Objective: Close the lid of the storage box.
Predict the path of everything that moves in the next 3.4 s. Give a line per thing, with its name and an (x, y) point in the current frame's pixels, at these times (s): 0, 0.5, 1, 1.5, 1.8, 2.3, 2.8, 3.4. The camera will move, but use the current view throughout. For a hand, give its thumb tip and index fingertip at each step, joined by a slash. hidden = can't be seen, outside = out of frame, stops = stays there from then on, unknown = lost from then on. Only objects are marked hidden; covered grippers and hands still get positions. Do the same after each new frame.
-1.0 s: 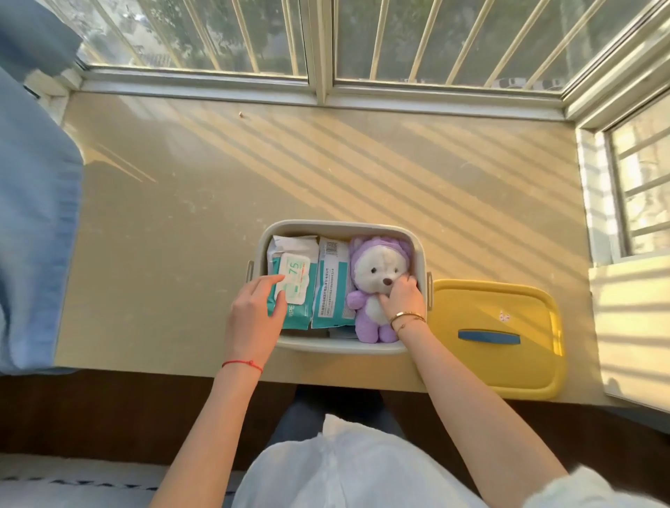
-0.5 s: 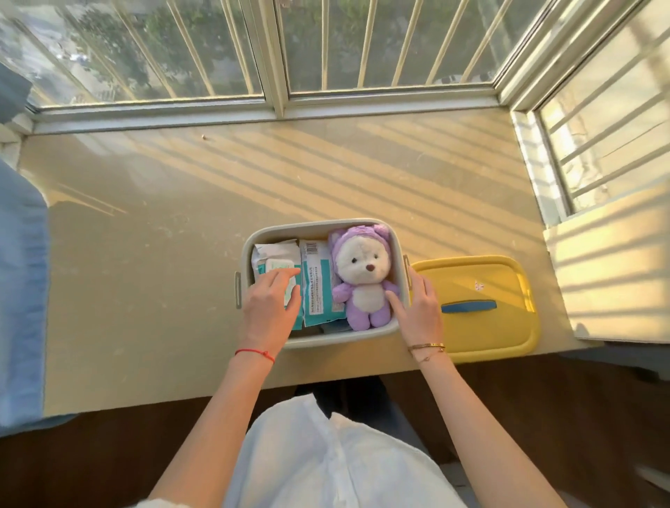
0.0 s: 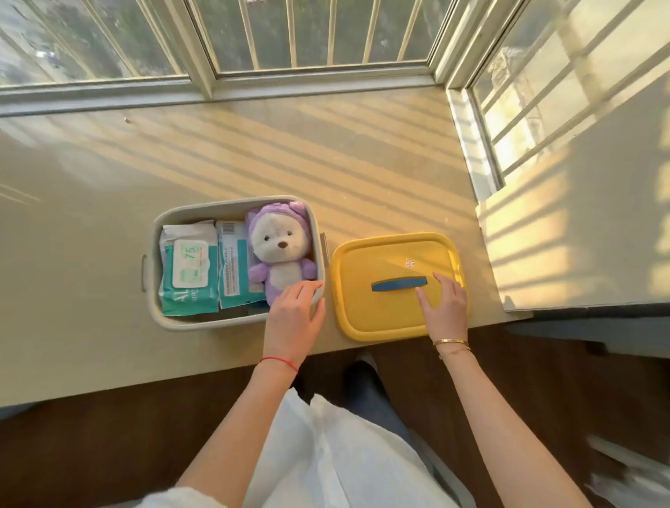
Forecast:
yellow box lid with blue handle: (399, 286) (400, 285) (398, 290) (399, 283) (309, 256) (232, 251) (236, 260) (240, 258)
left hand: (322, 301)/(322, 286) (358, 317)/(335, 304) (355, 321)/(330, 306) (342, 328)/(309, 303) (235, 316)/(190, 292) (157, 299)/(125, 279) (149, 286)/(128, 271) (157, 272)/(136, 264)
right hand: (420, 290)/(435, 275) (458, 310)/(475, 299) (453, 316)/(471, 304) (473, 322)/(495, 305) (391, 293)/(417, 271) (296, 282)/(320, 259) (301, 248)/(316, 229) (302, 249)/(322, 229)

